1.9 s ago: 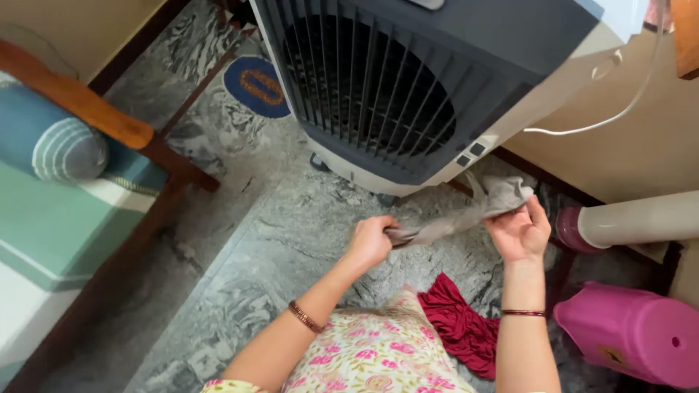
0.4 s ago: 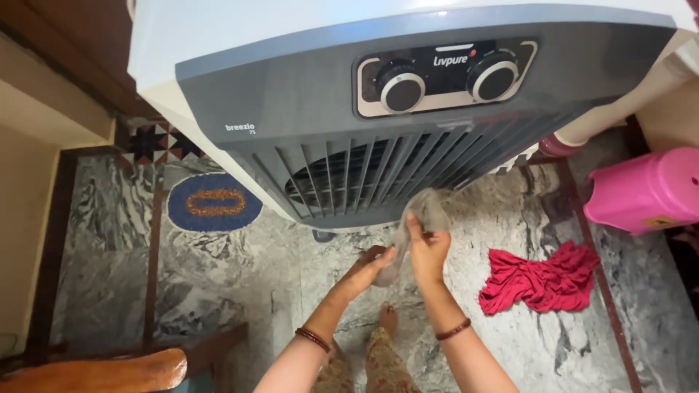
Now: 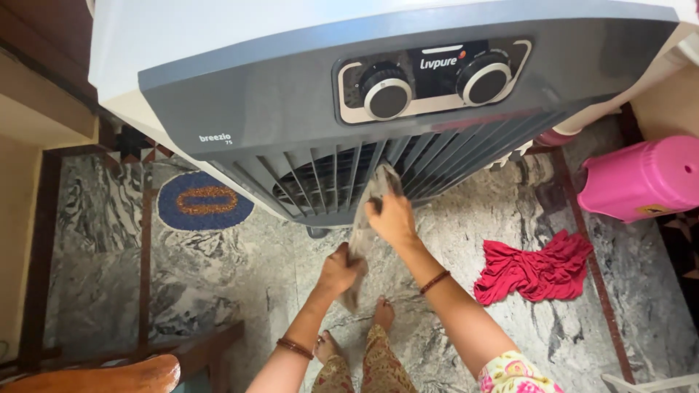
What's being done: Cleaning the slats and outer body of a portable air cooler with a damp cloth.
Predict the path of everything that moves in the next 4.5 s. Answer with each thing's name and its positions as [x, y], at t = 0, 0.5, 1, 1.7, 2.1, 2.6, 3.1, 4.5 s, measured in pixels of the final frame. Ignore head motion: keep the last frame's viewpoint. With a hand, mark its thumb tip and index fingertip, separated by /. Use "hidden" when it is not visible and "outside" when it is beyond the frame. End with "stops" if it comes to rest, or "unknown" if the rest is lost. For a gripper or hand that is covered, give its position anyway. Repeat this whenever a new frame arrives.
grey cleaning cloth: [365, 224] [367, 210] [356, 202] [356, 207] [338, 195] [328, 220] [340, 201] [369, 241]
left hand: [365, 265]/[352, 250] [357, 244]/[350, 239] [339, 228]/[335, 216] [321, 229]/[312, 221] [297, 207]/[311, 200] [283, 199]/[315, 193] [346, 227]/[343, 204] [354, 203]/[362, 204]
right hand: [370, 202]/[387, 165] [371, 184]/[368, 182] [367, 180]/[365, 173] [387, 187]/[379, 182] [368, 198]/[369, 205] [376, 239]/[379, 238] [351, 220]/[360, 198] [425, 235]/[433, 228]

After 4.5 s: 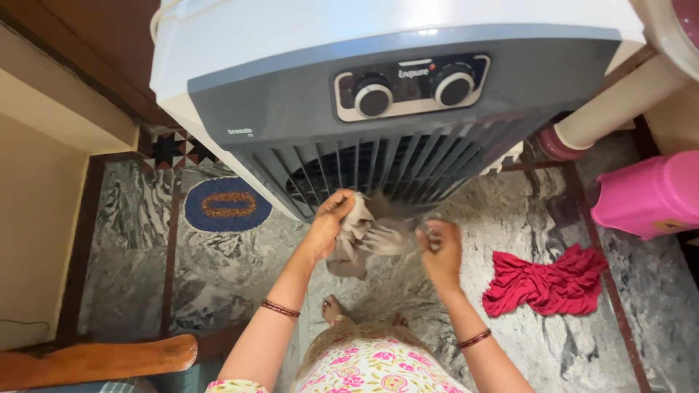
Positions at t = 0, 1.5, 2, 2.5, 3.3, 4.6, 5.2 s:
grey cleaning cloth: [366, 235] [360, 198] [360, 196] [356, 192] [349, 186] [314, 196] [320, 198]
left hand: [352, 199]/[358, 200] [337, 217]/[347, 218] [338, 222]/[337, 217] [336, 226]/[333, 214] [316, 188]/[321, 187] [310, 195]/[318, 197] [303, 200]/[316, 199]
right hand: [419, 231]/[428, 224] [340, 184]/[351, 189] [342, 188]/[354, 188] [349, 189]/[357, 196] [337, 182]/[349, 181] [320, 187]/[329, 184] [326, 194]/[328, 182]

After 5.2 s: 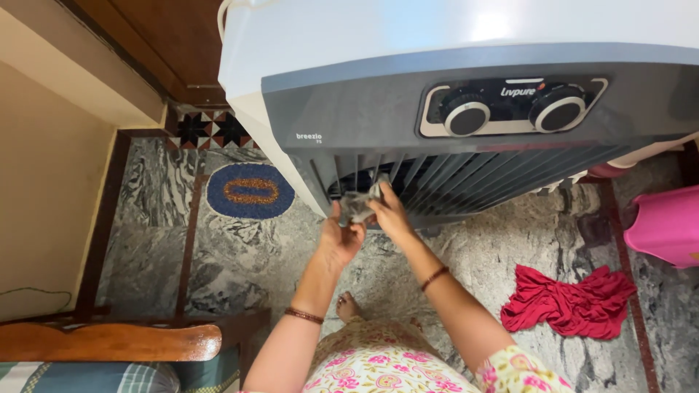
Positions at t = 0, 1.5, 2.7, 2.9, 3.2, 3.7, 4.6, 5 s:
grey cleaning cloth: [359, 205] [371, 203] [422, 190] [417, 184] [408, 183] [432, 188] [438, 174] [428, 184]
left hand: [341, 204]/[354, 205] [363, 216]/[369, 219] [406, 202]/[405, 185] [403, 199]/[399, 181] [402, 196]/[405, 183] [427, 209]/[427, 198] [428, 197]/[428, 198] [438, 206]/[436, 194]
right hand: [368, 202]/[369, 190] [380, 212]/[375, 193] [410, 203]/[421, 169] [411, 194]/[417, 176] [409, 193]/[414, 180] [436, 209]/[441, 191] [444, 194]/[455, 155] [432, 203]/[437, 171]

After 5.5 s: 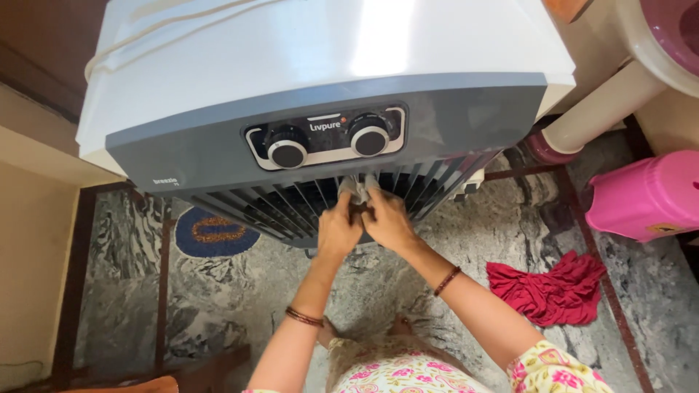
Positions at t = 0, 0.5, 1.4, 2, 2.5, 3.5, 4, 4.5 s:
grey cleaning cloth: [358, 190] [360, 188] [369, 187] [389, 215] [387, 182] [402, 193] [405, 230] [402, 274]
left hand: [357, 209]/[352, 190] [365, 200]/[357, 175] [366, 202]/[362, 192] [394, 230]/[394, 223] [389, 188]/[384, 181] [408, 204]/[399, 185] [412, 256]/[413, 244] [384, 310]/[382, 292]
right hand: [367, 208]/[367, 177] [367, 203]/[365, 176] [380, 201]/[383, 188] [394, 234]/[399, 205] [391, 198]/[400, 173] [406, 206]/[409, 181] [412, 257]/[407, 229] [420, 296]/[422, 267]

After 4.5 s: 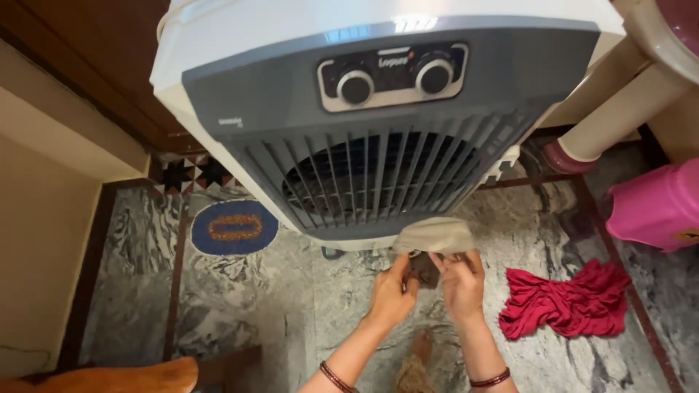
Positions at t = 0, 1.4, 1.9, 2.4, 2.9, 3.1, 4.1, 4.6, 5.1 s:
grey cleaning cloth: [433, 240] [391, 237] [402, 209] [398, 198] [398, 205] [398, 213] [391, 220] [392, 222] [399, 236]
left hand: [413, 275]/[411, 258] [348, 231]/[343, 226] [378, 195]/[370, 193] [375, 179]/[367, 187] [383, 194]/[374, 200] [384, 199]/[376, 201] [379, 202]/[374, 203] [379, 202]/[374, 204] [391, 231]/[386, 231]
right hand: [450, 262]/[452, 234] [431, 241]/[437, 233] [435, 192]/[444, 184] [415, 171]/[428, 173] [418, 193]/[424, 189] [415, 196]/[419, 192] [407, 199]/[410, 202] [407, 202]/[409, 204] [410, 215]/[411, 213]

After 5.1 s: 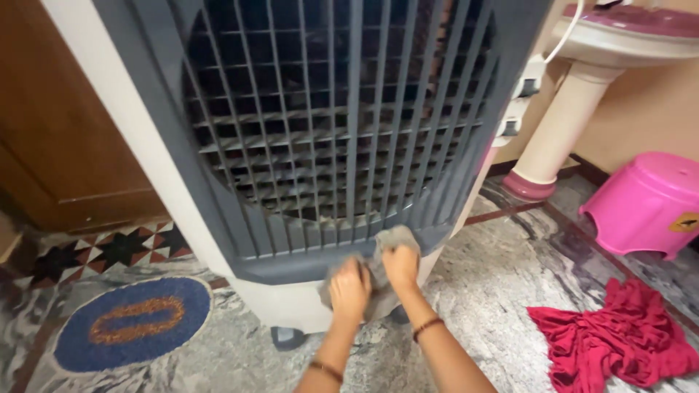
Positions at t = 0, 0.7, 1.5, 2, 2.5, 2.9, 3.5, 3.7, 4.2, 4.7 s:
grey cleaning cloth: [377, 271] [485, 115] [450, 221] [453, 265] [510, 142] [467, 237] [443, 262] [435, 273] [450, 240] [479, 177]
left hand: [364, 266]/[358, 267] [469, 96]/[456, 98] [425, 232]/[425, 230] [428, 256]/[425, 253] [462, 169]/[459, 168] [434, 245]/[432, 244] [404, 272]/[404, 269] [398, 276]/[398, 268] [385, 238]/[400, 233] [415, 198]/[414, 186]
right hand: [385, 238]/[385, 237] [476, 81]/[488, 76] [440, 209]/[444, 209] [465, 243]/[473, 250] [469, 144]/[469, 121] [454, 252]/[450, 238] [419, 265]/[424, 266] [454, 261]/[455, 248] [515, 242]/[491, 231] [537, 138]/[529, 131]

